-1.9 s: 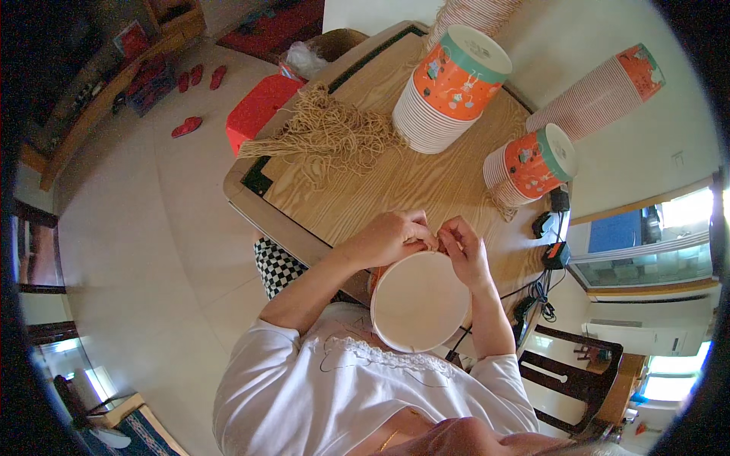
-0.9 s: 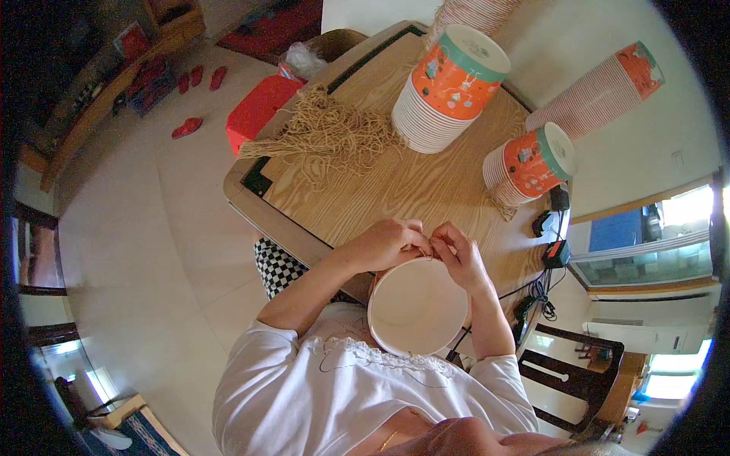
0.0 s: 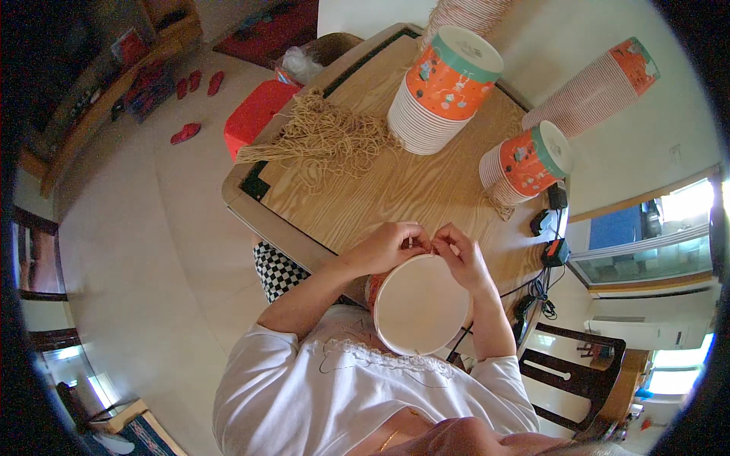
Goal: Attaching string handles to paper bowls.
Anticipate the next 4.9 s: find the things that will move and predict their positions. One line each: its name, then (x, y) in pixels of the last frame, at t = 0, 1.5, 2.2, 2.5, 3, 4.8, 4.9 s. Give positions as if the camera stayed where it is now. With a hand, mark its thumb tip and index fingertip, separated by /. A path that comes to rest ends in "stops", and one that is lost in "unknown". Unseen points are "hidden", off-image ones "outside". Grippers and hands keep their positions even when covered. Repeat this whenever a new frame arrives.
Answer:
orange paper bowl with white inside: (420, 304) (403, 300) (409, 305) stops
left hand: (426, 254)/(425, 249) (425, 239)/(425, 238) (427, 246)/(424, 248) (425, 248)/(424, 249) (420, 249)/(418, 252) (415, 238)/(415, 236) (415, 238)/(416, 235)
right hand: (437, 242)/(438, 243) (434, 246)/(435, 240) (436, 257)/(440, 255) (430, 258)/(438, 255) (426, 257)/(437, 251) (424, 245)/(428, 236) (424, 245)/(428, 236)

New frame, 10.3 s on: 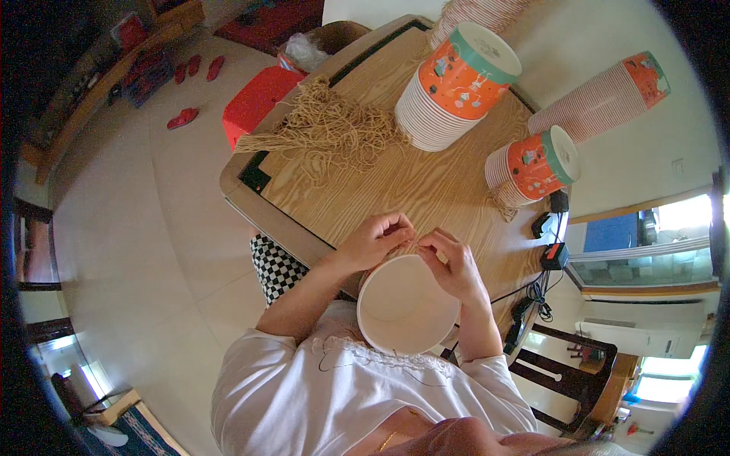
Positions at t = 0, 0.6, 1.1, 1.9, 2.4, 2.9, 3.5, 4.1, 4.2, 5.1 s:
left hand: (413, 234)/(410, 239) (417, 239)/(415, 238) (416, 237)/(412, 240) (409, 235)/(409, 235) (409, 233)/(406, 229) (415, 227)/(411, 223) (417, 243)/(416, 235) stops
right hand: (422, 252)/(423, 247) (423, 251)/(424, 248) (420, 248)/(419, 247) (426, 226)/(421, 237) (419, 234)/(420, 236) (424, 232)/(425, 234) (426, 241)/(429, 242) (427, 233)/(424, 240) (428, 231)/(423, 238) (425, 246)/(426, 249)

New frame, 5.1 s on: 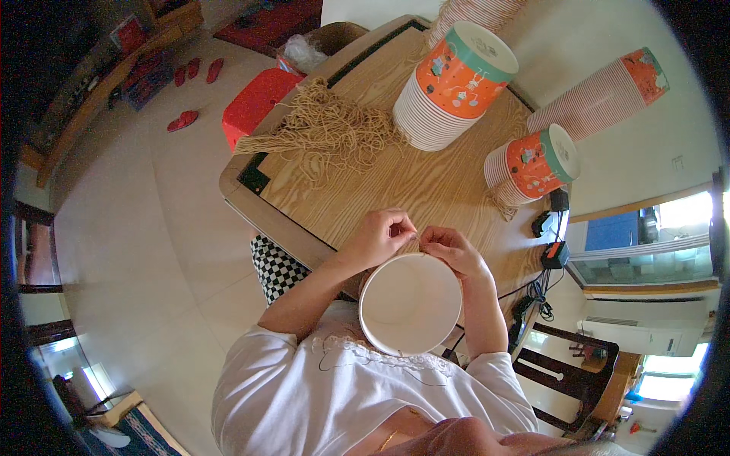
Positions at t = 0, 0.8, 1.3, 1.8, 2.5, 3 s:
orange paper bowl with white inside: (411, 304) (410, 305) (409, 295) (393, 260) (388, 247) (403, 264)
tan twine string handle: (416, 241) (417, 240) (410, 230) (378, 201) (373, 193) (390, 215)
left hand: (412, 235)/(409, 234) (414, 235)/(410, 233) (394, 220)/(389, 219) (354, 194)/(351, 193) (360, 188)/(355, 189) (391, 223)/(389, 216)
right hand: (424, 246)/(425, 248) (422, 242)/(422, 248) (433, 241)/(432, 245) (446, 246)/(441, 240) (444, 239)/(441, 235) (428, 232)/(422, 225)

